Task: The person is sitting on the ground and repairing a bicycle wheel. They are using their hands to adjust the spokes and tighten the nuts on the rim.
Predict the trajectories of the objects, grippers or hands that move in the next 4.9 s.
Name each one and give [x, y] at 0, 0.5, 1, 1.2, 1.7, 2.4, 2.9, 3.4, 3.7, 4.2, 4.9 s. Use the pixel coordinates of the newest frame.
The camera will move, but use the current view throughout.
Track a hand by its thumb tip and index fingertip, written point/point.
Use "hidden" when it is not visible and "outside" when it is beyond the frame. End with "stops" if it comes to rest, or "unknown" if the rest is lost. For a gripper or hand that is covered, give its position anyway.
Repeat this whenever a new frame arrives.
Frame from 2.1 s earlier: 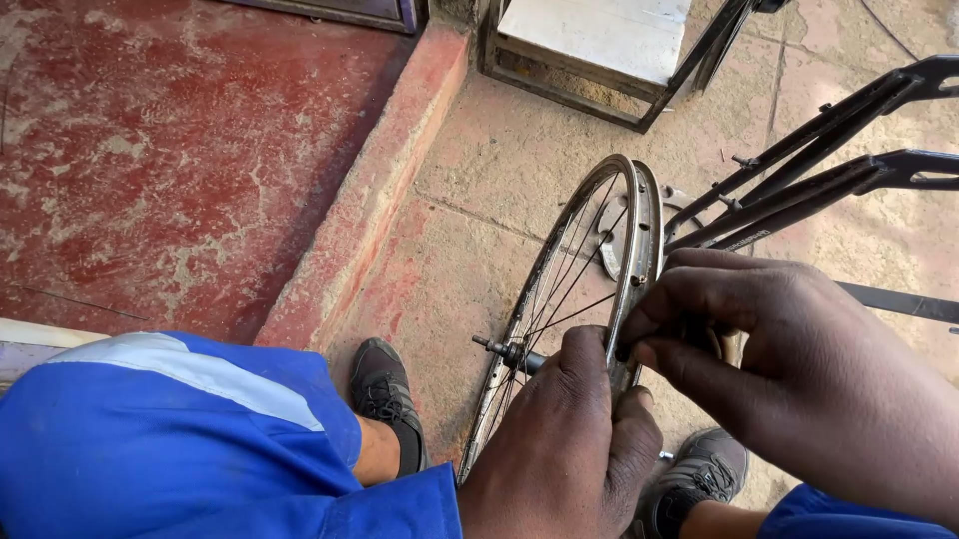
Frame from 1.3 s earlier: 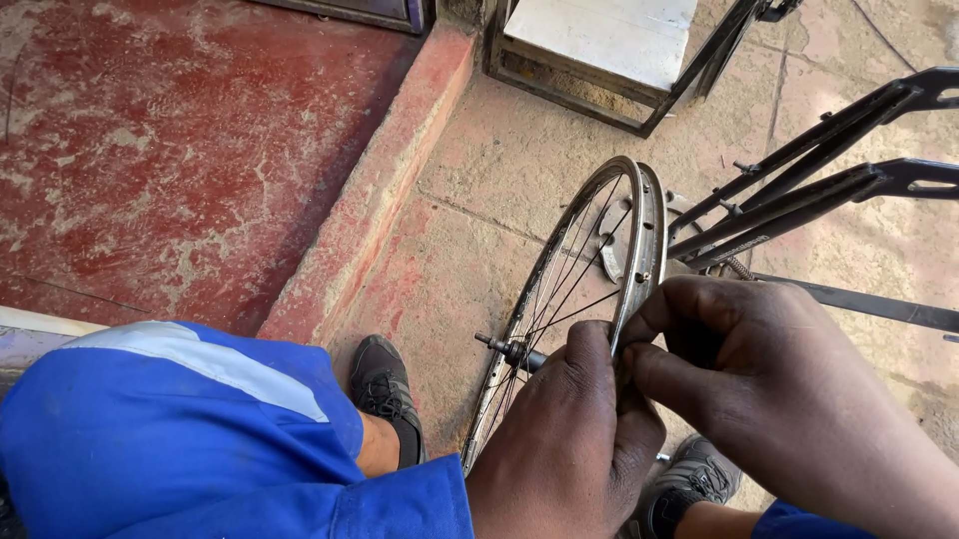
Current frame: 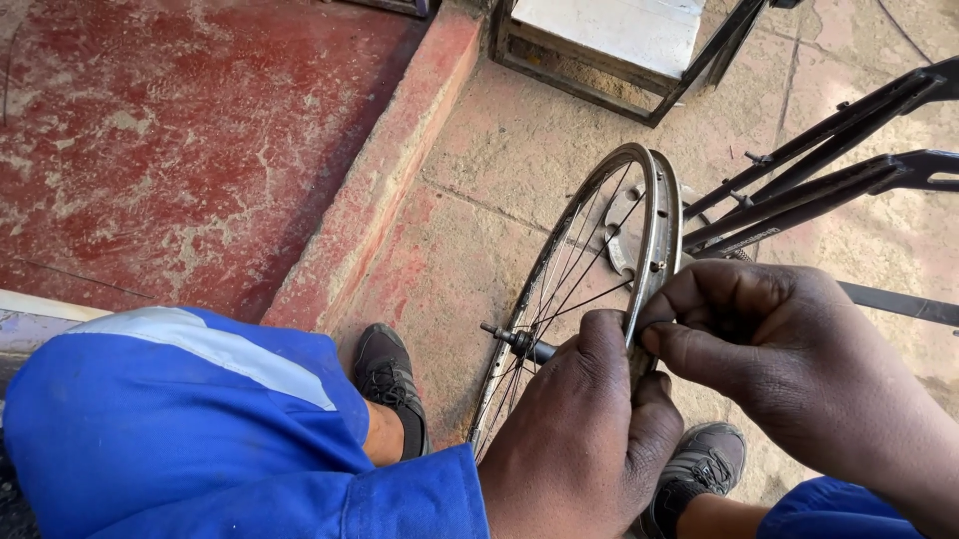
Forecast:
silver spoked bicycle wheel: [548, 355] [554, 358] [573, 357] [575, 360] [534, 324] [542, 304] [545, 294] [549, 290] [553, 285] [552, 285] [561, 283]
left hand: [658, 399]/[636, 364] [669, 405]/[643, 368] [668, 399]/[652, 343] [649, 358]/[649, 366] [544, 202]/[570, 217] [514, 165]/[530, 180] [513, 163]/[532, 178] [523, 161]/[541, 179] [532, 162]/[550, 182] [530, 168]/[545, 190] [533, 172]/[533, 194]
right hand: [665, 350]/[649, 347] [658, 368]/[660, 363] [706, 392]/[673, 384] [713, 381]/[650, 343] [597, 248]/[605, 236] [546, 219]/[533, 207] [528, 215]/[515, 204] [528, 213]/[520, 212] [529, 214]/[525, 220] [528, 214]/[526, 219] [542, 211]/[529, 199]

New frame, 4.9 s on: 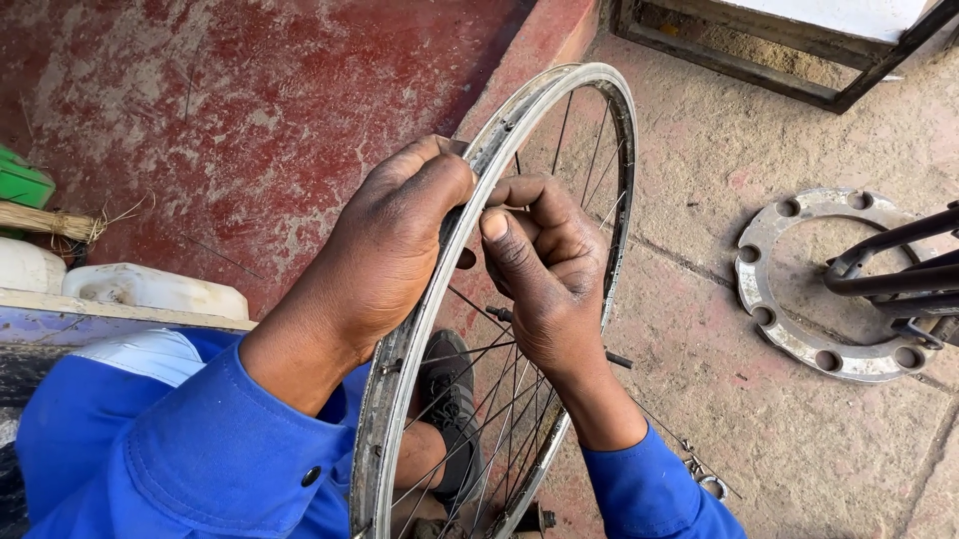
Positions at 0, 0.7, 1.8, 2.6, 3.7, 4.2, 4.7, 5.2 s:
silver spoked bicycle wheel: [512, 319] [511, 323] [530, 316] [529, 317] [536, 318] stops
left hand: [461, 174]/[480, 199] [469, 182]/[483, 204] [512, 223]/[533, 209] [516, 222]/[529, 197] [527, 208]/[571, 202] [532, 206]/[568, 210] [534, 212]/[556, 217] [525, 200]/[524, 182]
right hand: [489, 222]/[484, 204] [484, 224]/[500, 209] [541, 236]/[596, 203] [541, 255]/[523, 251] [550, 258]/[538, 261] [550, 256]/[541, 261] [552, 258]/[539, 255] [639, 232]/[632, 207]

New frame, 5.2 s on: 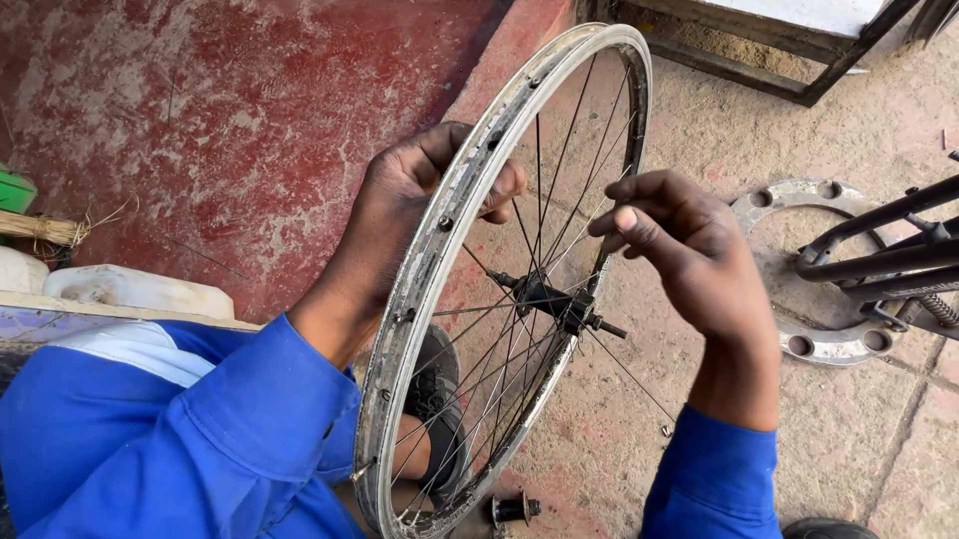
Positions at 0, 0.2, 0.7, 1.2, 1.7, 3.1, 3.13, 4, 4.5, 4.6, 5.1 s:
silver spoked bicycle wheel: [524, 292] [527, 294] [529, 274] [583, 236] [536, 247] [526, 258] stops
loose black spoke: [631, 376] [631, 376] [632, 362] [713, 255] [585, 247] [562, 262] stops
left hand: [509, 185]/[509, 169] [494, 175]/[508, 188] [391, 30]/[509, 68] [450, 213]/[513, 76] [553, 195]/[560, 82] [536, 105]/[507, 111] [536, 104]/[508, 112] [512, 111]/[500, 119] [511, 104]/[496, 121] [501, 97]/[502, 116] [506, 85]/[501, 114]
right hand: [621, 217]/[614, 194] [610, 283]/[618, 269] [605, 347]/[622, 310] [677, 261]/[680, 253] [553, 263]/[539, 265] [567, 262]/[544, 263] [567, 262]/[546, 259] [564, 271]/[553, 264] [568, 272]/[549, 262] [565, 267]/[544, 252] [576, 266]/[557, 259]

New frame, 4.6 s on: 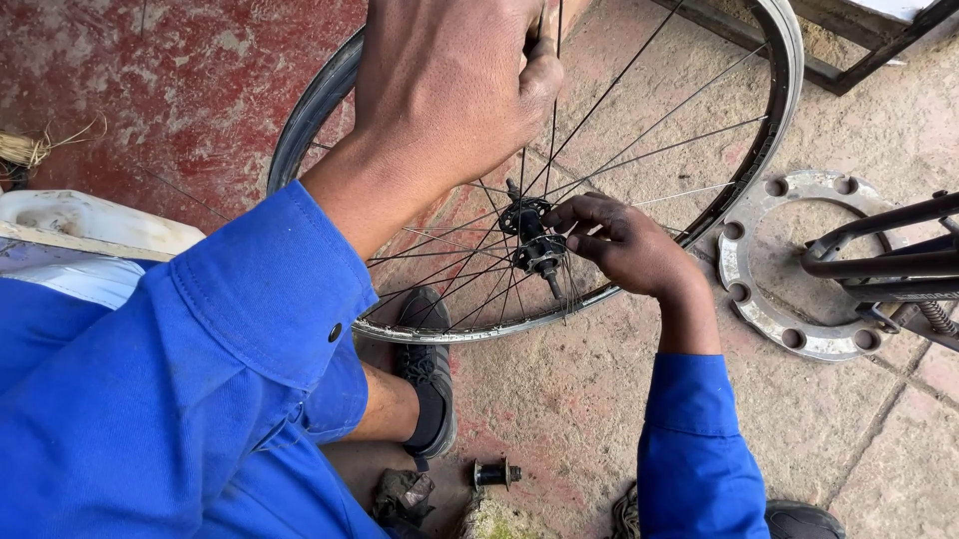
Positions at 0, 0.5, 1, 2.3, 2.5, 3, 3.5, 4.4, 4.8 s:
loose black spoke: [569, 234] [572, 233] [586, 235] [692, 150] [691, 139] [637, 125] [599, 149] [593, 201] [522, 180]
left hand: [533, 31]/[532, 55] [541, 15]/[531, 52] [545, 37]/[537, 54] [537, 32]/[532, 49] [537, 29]/[528, 49] [543, 33]/[524, 47] [545, 32]/[526, 39] [545, 29]/[545, 18] [541, 36]/[541, 19]
right hand: [571, 239]/[549, 221] [581, 239]/[561, 230] [579, 244]/[585, 235] [662, 162]/[688, 153] [656, 154]/[719, 149] [581, 188]/[583, 164] [569, 189]/[579, 175] [607, 197]/[616, 184] [520, 191]/[516, 187]

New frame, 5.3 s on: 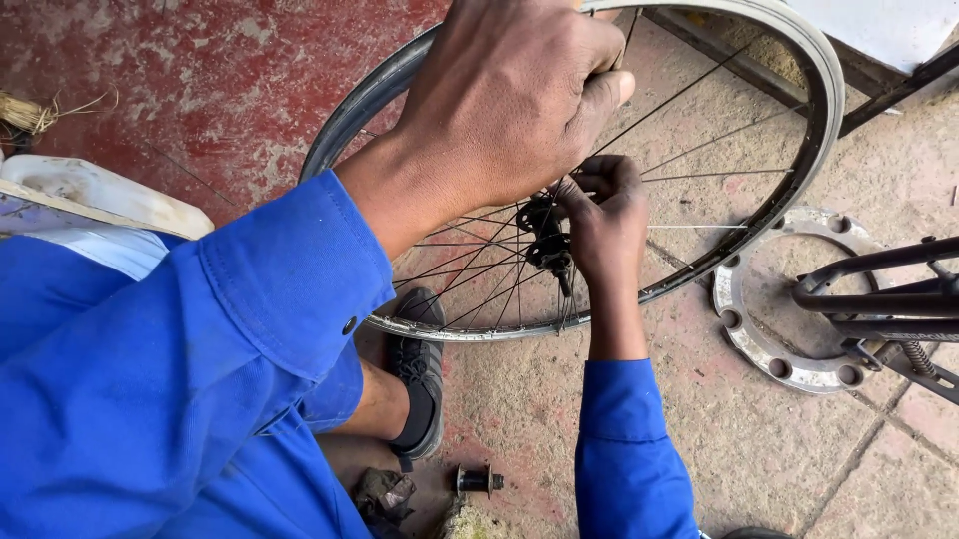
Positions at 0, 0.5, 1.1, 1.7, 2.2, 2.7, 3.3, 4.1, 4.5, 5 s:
silver spoked bicycle wheel: [551, 225] [555, 234] [555, 234] [546, 235] [534, 235] [533, 228] [528, 225] stops
loose black spoke: [559, 187] [561, 218] [553, 229] [564, 262] [561, 325] [551, 291] [560, 328] [631, 333] [621, 352] [641, 346]
left hand: [622, 70]/[566, 112] [632, 76]/[582, 110] [631, 88]/[592, 105] [618, 69]/[577, 99] [567, 52]/[565, 66] [539, 27]/[532, 46] [527, 19]/[525, 38] [515, 28]/[510, 61] [513, 22]/[508, 50] [515, 20]/[501, 53]
right hand: [565, 192]/[584, 171] [562, 207]/[576, 190] [553, 228]/[569, 222] [561, 254]/[584, 270] [557, 349]/[575, 353] [555, 296]/[573, 297] [551, 324]/[564, 322] [643, 352]/[641, 354] [623, 367]/[622, 366] [657, 370]/[652, 376]

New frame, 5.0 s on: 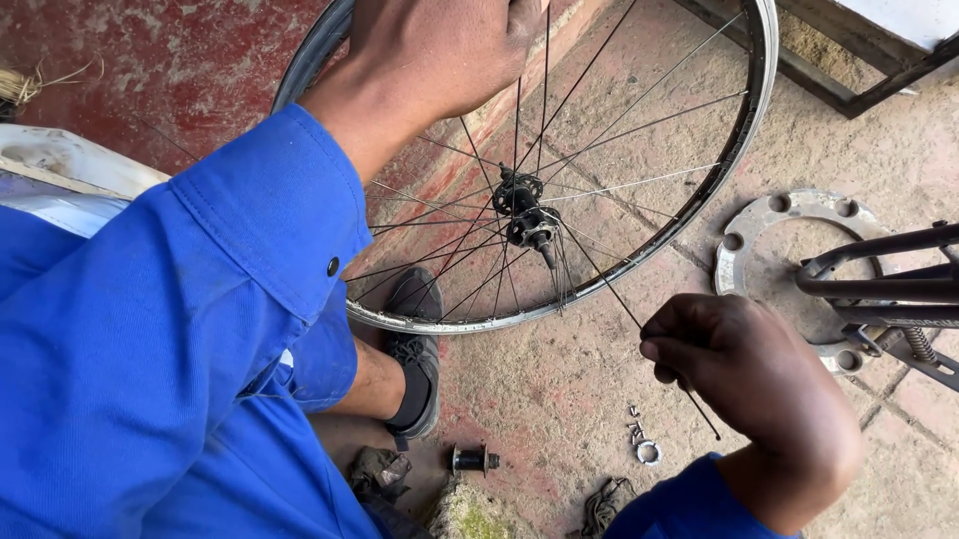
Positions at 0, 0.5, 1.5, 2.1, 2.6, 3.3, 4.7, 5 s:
silver spoked bicycle wheel: [524, 198] [521, 197] [521, 197] [527, 200] [528, 202] [529, 195] [546, 214] [542, 215]
loose black spoke: [640, 329] [636, 325] [629, 325] [592, 325] [562, 312] [546, 299] [568, 262] [568, 258]
left hand: outside/[511, 17] outside/[513, 17] outside/[510, 25] outside/[519, 18] outside/[525, 22] outside/[519, 22] [623, 27]/[615, 22] [600, 22]/outside
right hand: [655, 353]/[649, 360] [649, 346]/[646, 352] [643, 347]/[638, 355] [588, 331]/[587, 332] [561, 304]/[563, 315] [552, 253]/[560, 244] [585, 191]/[594, 203] [563, 367]/[583, 339]

